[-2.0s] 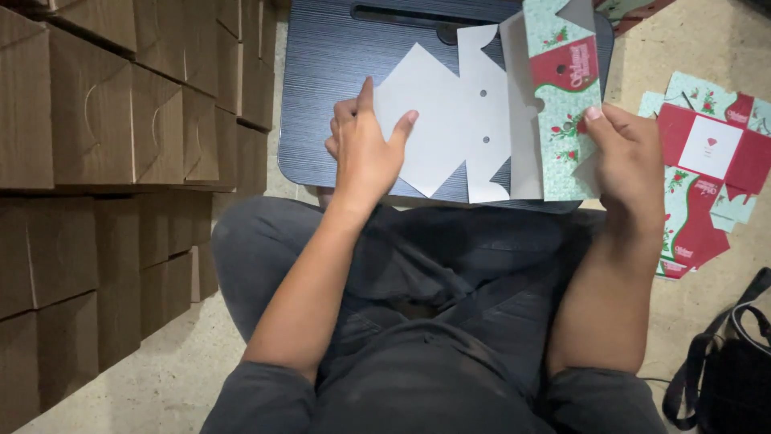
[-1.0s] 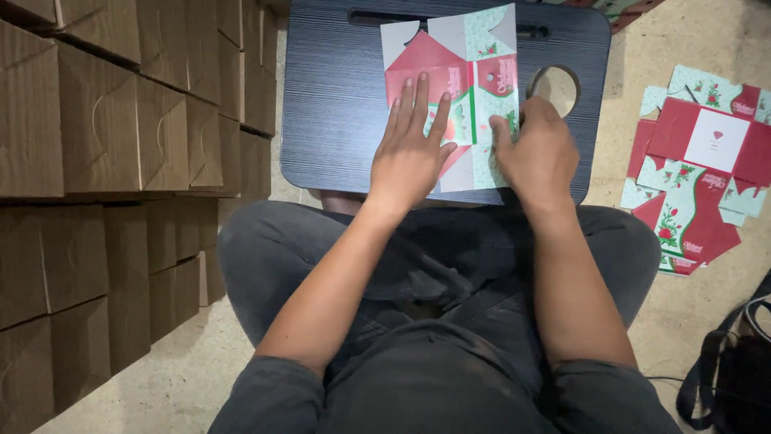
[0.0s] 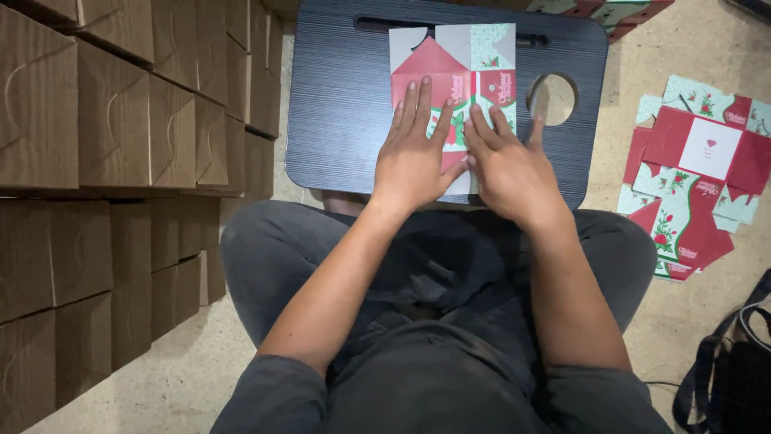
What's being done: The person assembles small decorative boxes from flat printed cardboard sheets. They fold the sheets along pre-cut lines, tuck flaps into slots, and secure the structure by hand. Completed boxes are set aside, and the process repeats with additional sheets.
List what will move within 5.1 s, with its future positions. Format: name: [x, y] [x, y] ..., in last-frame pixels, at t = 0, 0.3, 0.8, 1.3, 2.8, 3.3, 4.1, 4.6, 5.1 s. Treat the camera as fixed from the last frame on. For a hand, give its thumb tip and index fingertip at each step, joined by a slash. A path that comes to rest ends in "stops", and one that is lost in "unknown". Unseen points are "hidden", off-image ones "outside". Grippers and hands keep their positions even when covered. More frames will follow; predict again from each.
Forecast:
red and mint floral cardboard box: [455, 106] [457, 112] [451, 103] [429, 103] [421, 107] [421, 114] [422, 92] [420, 91] [468, 97]
left hand: [469, 160]/[453, 100] [465, 161]/[455, 102] [369, 119]/[395, 70] [488, 168]/[493, 124] [456, 218]/[471, 144] [430, 208]/[462, 151] [429, 137]/[411, 95] [410, 141]/[405, 109] [439, 206]/[453, 139]
right hand: [471, 158]/[467, 123] [466, 171]/[492, 103] [529, 151]/[532, 88] [546, 145]/[526, 105] [503, 140]/[496, 138] [508, 173]/[497, 141] [451, 141]/[501, 117] [478, 143]/[499, 109] [533, 143]/[538, 124]

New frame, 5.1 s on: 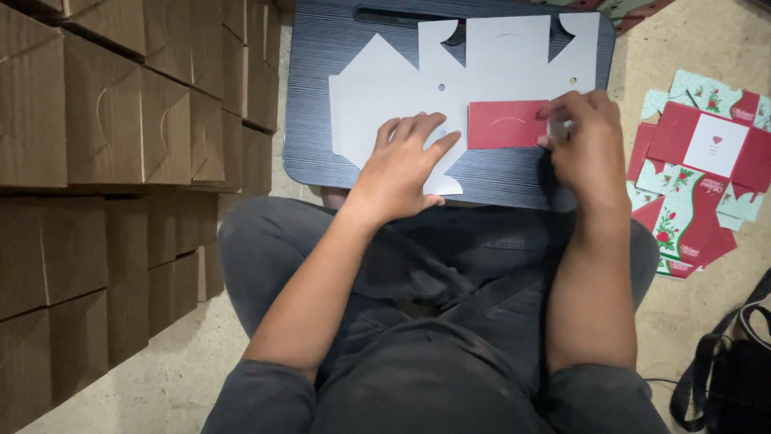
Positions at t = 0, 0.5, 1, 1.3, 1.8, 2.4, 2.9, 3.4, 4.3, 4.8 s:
red and mint floral cardboard box: [470, 92] [470, 90] [470, 91] [491, 88] [499, 87] [500, 86] [498, 87] [505, 107] [459, 161] [434, 128]
left hand: [439, 203]/[454, 135] [439, 138]/[416, 94] [424, 145]/[405, 92] [424, 200]/[426, 119] [424, 154]/[421, 114] [396, 162]/[405, 111] [385, 168]/[395, 121] [414, 153]/[434, 135] [422, 166]/[439, 156] [439, 169]/[441, 127]
right hand: [536, 140]/[542, 119] [462, 142]/[500, 129] [449, 145]/[495, 128] [489, 149]/[515, 134] [465, 156]/[471, 147] [442, 153]/[471, 139] [446, 157]/[480, 105] [472, 205]/[470, 175] [513, 196]/[502, 224] [571, 105]/[552, 99]

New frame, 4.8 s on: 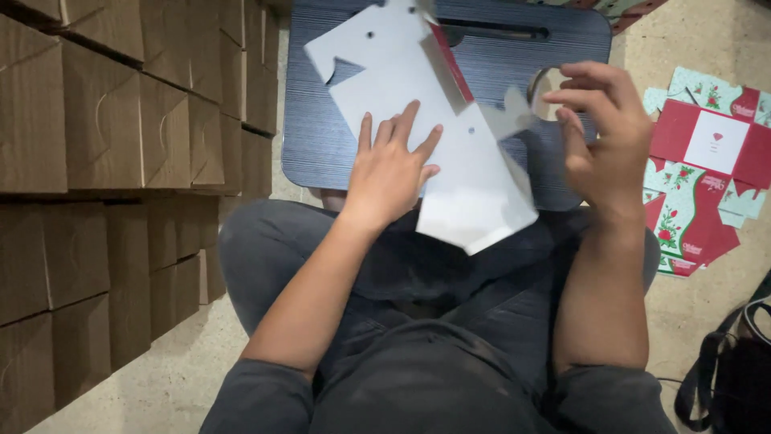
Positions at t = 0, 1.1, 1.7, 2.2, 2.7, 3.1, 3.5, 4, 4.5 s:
red and mint floral cardboard box: [431, 130] [414, 107] [416, 108] [419, 115] [418, 112] [417, 107] [422, 109] [481, 108] [478, 99]
left hand: [437, 171]/[437, 128] [467, 185]/[473, 132] [457, 186]/[469, 138] [433, 211]/[452, 145] [450, 176]/[451, 132] [443, 134]/[418, 96] [439, 169]/[418, 102] [431, 200]/[444, 136] [431, 147]/[429, 117]
right hand: [567, 105]/[547, 99] [469, 124]/[506, 84] [519, 123]/[515, 112] [493, 145]/[475, 135] [474, 168]/[471, 133] [445, 138]/[478, 113] [461, 135]/[477, 117] [517, 127]/[523, 122] [463, 163]/[489, 124]

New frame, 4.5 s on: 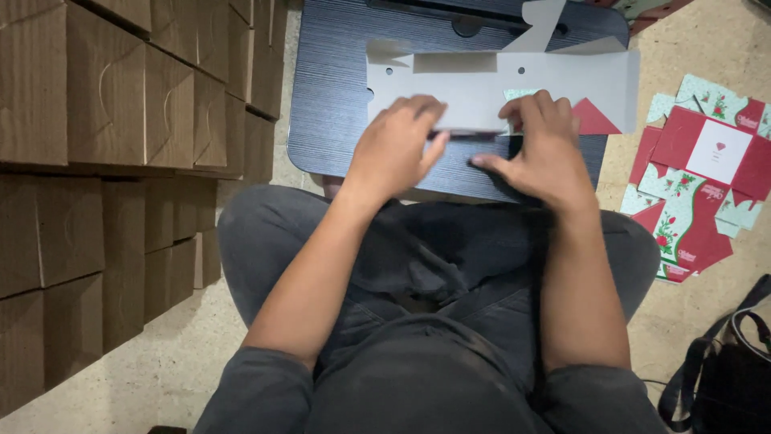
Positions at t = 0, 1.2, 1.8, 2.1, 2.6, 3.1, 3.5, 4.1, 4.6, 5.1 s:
red and mint floral cardboard box: [496, 94] [534, 95] [543, 96] [541, 96] [539, 93] [515, 96] stops
left hand: [445, 140]/[444, 109] [429, 189]/[423, 108] [438, 135]/[424, 89] [437, 137]/[406, 82] [420, 131]/[410, 123] [438, 133]/[433, 128] [400, 151]/[404, 143] [440, 129]/[432, 133] [462, 132]/[454, 134] [458, 127]/[447, 134]
right hand: [476, 158]/[505, 121] [515, 135]/[541, 115] [531, 136]/[514, 122] [535, 139]/[511, 122] [524, 138]/[530, 90] [498, 126]/[496, 124] [497, 125]/[494, 121] [486, 128]/[481, 126] [484, 129]/[480, 129] [549, 135]/[547, 107]

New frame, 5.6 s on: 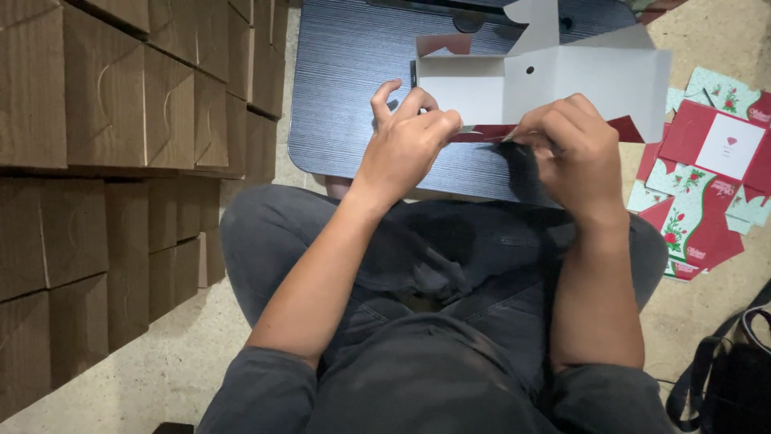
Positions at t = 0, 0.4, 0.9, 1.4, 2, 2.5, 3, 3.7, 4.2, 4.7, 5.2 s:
red and mint floral cardboard box: [520, 89] [526, 88] [524, 85] [525, 94] [479, 90] [453, 74] [435, 72] stops
left hand: [438, 124]/[446, 133] [434, 129]/[448, 137] [444, 131]/[449, 137] [443, 120]/[444, 123] [409, 151]/[455, 114] [436, 132]/[437, 127] [436, 130]/[452, 118] [433, 142]/[452, 124] [416, 135]/[428, 126] [439, 128]/[433, 118] [439, 122]/[418, 118]
right hand: [541, 125]/[523, 137] [504, 121]/[510, 129] [483, 120]/[482, 140] [507, 153]/[488, 166] [570, 112]/[538, 117] [480, 136]/[482, 137] [497, 119]/[508, 129] [490, 124]/[481, 123] [483, 120]/[497, 134] [471, 120]/[484, 140] [475, 120]/[491, 140]

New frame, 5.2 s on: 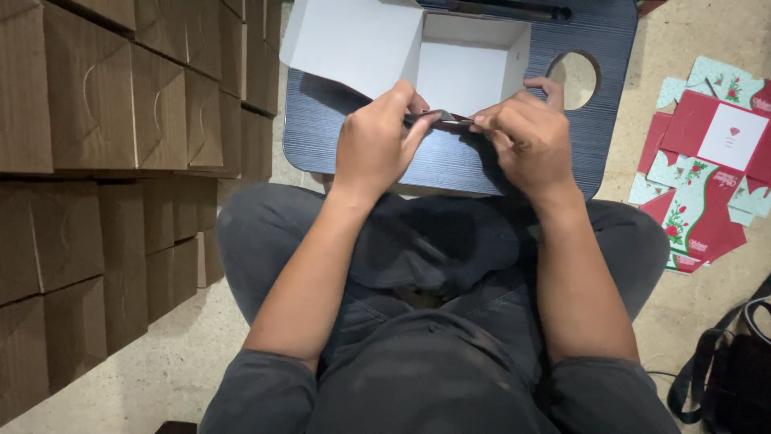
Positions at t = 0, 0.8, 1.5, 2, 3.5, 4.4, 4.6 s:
red and mint floral cardboard box: [434, 65] [440, 64] [458, 93] [471, 98] [477, 141] [464, 125] [453, 129]
left hand: [438, 117]/[416, 113] [456, 126]/[445, 121] [415, 95]/[417, 65] [477, 159]/[453, 86] [480, 218]/[468, 75] [462, 150]/[420, 42] [444, 136]/[419, 43]
right hand: [475, 115]/[492, 135] [468, 128]/[477, 137] [501, 114]/[481, 128] [506, 113]/[522, 111] [526, 169]/[515, 120] [480, 168]/[497, 93] [490, 161]/[492, 97]

